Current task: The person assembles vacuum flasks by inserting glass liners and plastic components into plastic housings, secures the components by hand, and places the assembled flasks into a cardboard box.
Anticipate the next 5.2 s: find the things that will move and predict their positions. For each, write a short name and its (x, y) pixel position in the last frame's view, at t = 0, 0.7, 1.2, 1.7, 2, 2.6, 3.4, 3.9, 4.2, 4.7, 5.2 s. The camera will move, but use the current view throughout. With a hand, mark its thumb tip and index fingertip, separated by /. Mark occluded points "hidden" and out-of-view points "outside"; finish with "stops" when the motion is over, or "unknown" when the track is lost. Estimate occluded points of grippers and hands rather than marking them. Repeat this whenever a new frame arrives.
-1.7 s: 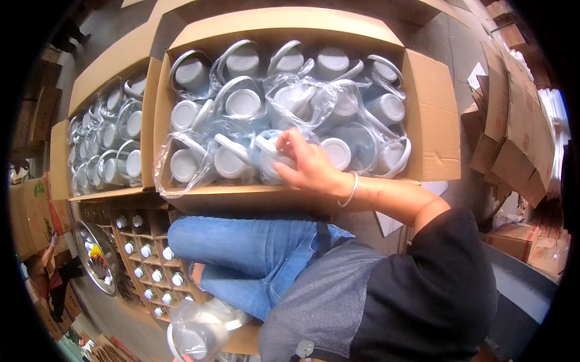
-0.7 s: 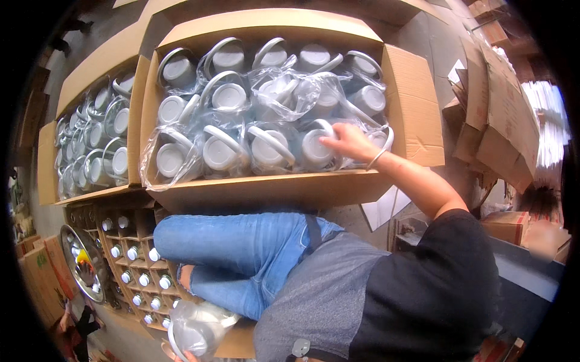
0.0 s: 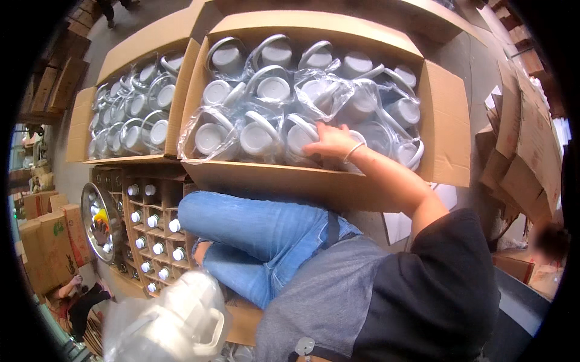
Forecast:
light blue flask housing with grey handle: (303, 142) (416, 54) (448, 61) (435, 42) (80, 222) (88, 273) (190, 325) (189, 275) (186, 290) (171, 317) (176, 307)
cream flask in a plastic bag: (172, 326) (172, 126) (292, 102) (311, 142) (311, 142) hidden hidden hidden hidden hidden hidden
clear plastic bag: (297, 156) (450, 67) (461, 81) (453, 96) (176, 287) (105, 242) hidden hidden hidden (137, 276) (137, 276)
round grey flask base cap: hidden hidden hidden hidden hidden hidden hidden (123, 262) (138, 283) (136, 305) (140, 299)
left hand: outside (71, 212)/(29, 195) (256, 71)/(260, 68) (331, 163)/(295, 112) (235, 177)/(163, 169) (181, 259)/(140, 261) (122, 285)/(124, 259) (128, 271)/(132, 258) (147, 291)/(150, 277) (135, 341)/(124, 313) (141, 326)/(131, 307)
right hand: (313, 148)/(322, 134) (501, 27)/(488, 10) (504, 31)/(494, 22) unknown

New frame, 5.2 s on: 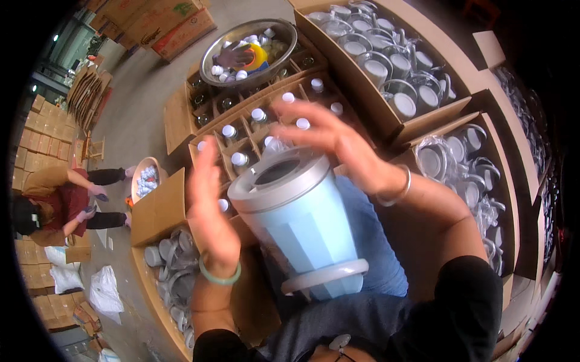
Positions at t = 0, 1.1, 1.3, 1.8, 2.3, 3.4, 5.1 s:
light blue flask housing with grey handle: (306, 237) (310, 228) (310, 228) (310, 228) (310, 228) (310, 228) (320, 230)
round grey flask base cap: (278, 176) (230, 147) (255, 168) (254, 172) (252, 178) (196, 123) (306, 161)
silvery glass liner with white cap: (336, 110) (336, 110) (334, 109) (288, 111) (275, 153) hidden hidden
left hand: (246, 205)/(240, 160) (182, 136)/(208, 129) (223, 154)/(230, 158) (247, 88)/(300, 95) (228, 156)/(247, 141) (198, 145)/(199, 129) (281, 191)/(284, 161)
right hand: (319, 141)/(286, 135) (318, 80)/(319, 80) (331, 122)/(329, 100) (310, 127)/(266, 56) (317, 145)/(272, 71) (247, 138)/(230, 108) (318, 117)/(291, 152)

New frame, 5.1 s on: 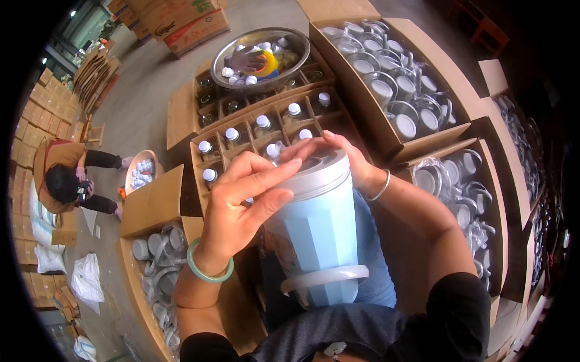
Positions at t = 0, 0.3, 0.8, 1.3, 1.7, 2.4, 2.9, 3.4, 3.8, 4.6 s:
light blue flask housing with grey handle: (317, 237) (307, 239) (310, 239) (309, 250) (313, 242) (318, 245) (338, 306) (341, 320) (360, 281) (327, 262)
round grey flask base cap: (313, 168) (291, 178) (296, 174) (261, 185) (279, 183) (305, 188) (334, 271) (311, 310) (356, 227) (318, 193)
left hand: (288, 193)/(292, 166) (238, 164)/(271, 155) (226, 163)/(260, 143) (253, 149)/(280, 128) (237, 125)/(298, 125) (290, 175)/(318, 166) (314, 251)/(348, 209) (332, 271)/(358, 222) (356, 214)/(383, 186) (256, 151)/(257, 150)
right hand: (327, 128)/(296, 159) (339, 141)/(297, 156) (334, 167)/(293, 159) (292, 182)/(253, 114) (299, 184)/(251, 125) (302, 180)/(295, 171) (311, 276)/(352, 237) (325, 345)/(341, 296) (340, 298)/(364, 255) (314, 120)/(352, 134)

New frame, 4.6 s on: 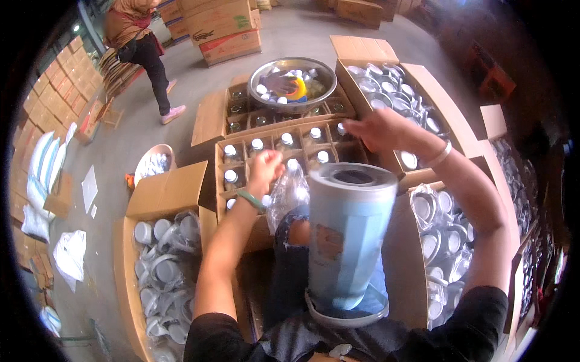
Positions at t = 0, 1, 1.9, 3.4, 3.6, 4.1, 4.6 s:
light blue flask housing with grey handle: (346, 246) (346, 246) (346, 246) (299, 217) (283, 225) (270, 221) (119, 287)
clear plastic bag: (288, 192) (334, 141) (331, 178) (296, 196) (272, 213) (265, 214) (135, 302)
left hand: (281, 158)/(282, 158) (296, 138)/(292, 137) (296, 246)/(295, 244) (287, 208)/(265, 171) (328, 228)/(305, 206) (275, 209)/(265, 206) (202, 313)/(132, 286)
right hand: (345, 133)/(370, 149) (366, 120)/(361, 122) (375, 217)/(375, 216) (344, 187)/(347, 167) (343, 175)/(343, 158) (312, 171)/(311, 154) (43, 170)/(46, 163)

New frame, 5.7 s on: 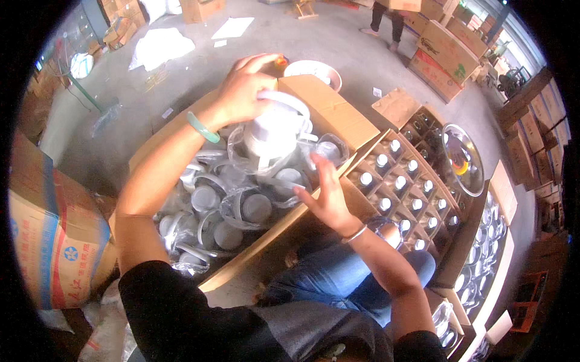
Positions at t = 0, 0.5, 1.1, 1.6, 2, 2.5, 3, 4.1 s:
cream flask housing with grey handle: (270, 134) (391, 175) (475, 258) (468, 247) (418, 260) (437, 273) (442, 267) (434, 270)
clear plastic bag: (258, 156) (372, 219) (363, 220) (350, 228) stops
round grey flask base cap: hidden hidden hidden hidden (464, 220) (471, 245) (471, 241) (402, 188)
silvery glass liner with white cap: hidden hidden hidden hidden hidden hidden (485, 236) (417, 245)
left hand: (268, 91)/(263, 86) (326, 238)/(317, 152) (337, 222)/(346, 218) (417, 209)/(409, 221) (448, 193)/(443, 201) (466, 258)/(474, 238) (469, 220)/(472, 205) (406, 162)/(401, 173)
right hand: (295, 193)/(310, 158) (494, 159)/(484, 154) (536, 248)/(532, 240) (534, 297)/(536, 280) (422, 289)/(430, 283) (475, 245)/(464, 230) (480, 260)/(470, 232) (412, 244)/(416, 234)

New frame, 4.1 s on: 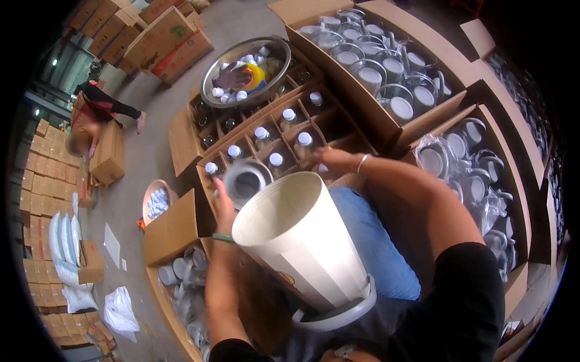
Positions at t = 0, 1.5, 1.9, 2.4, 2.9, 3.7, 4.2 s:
round grey flask base cap: (247, 182) (257, 193) (258, 193) (223, 160) (193, 152) (211, 152) (281, 185)
silvery glass liner with white cap: (324, 169) (273, 210) (275, 204) (288, 202) (282, 210) (282, 210) hidden
left hand: (215, 179)/(232, 177) (255, 195)/(244, 187) (247, 203)/(247, 201) (215, 188)/(208, 175) (196, 187)/(187, 172) (213, 197)/(182, 161) (247, 208)/(248, 185)
right hand: (322, 174)/(311, 164) (309, 206)/(295, 195) (299, 199)/(307, 186) (315, 195)/(317, 189) (236, 163)/(227, 144) (220, 114)/(206, 72) (317, 168)/(290, 166)

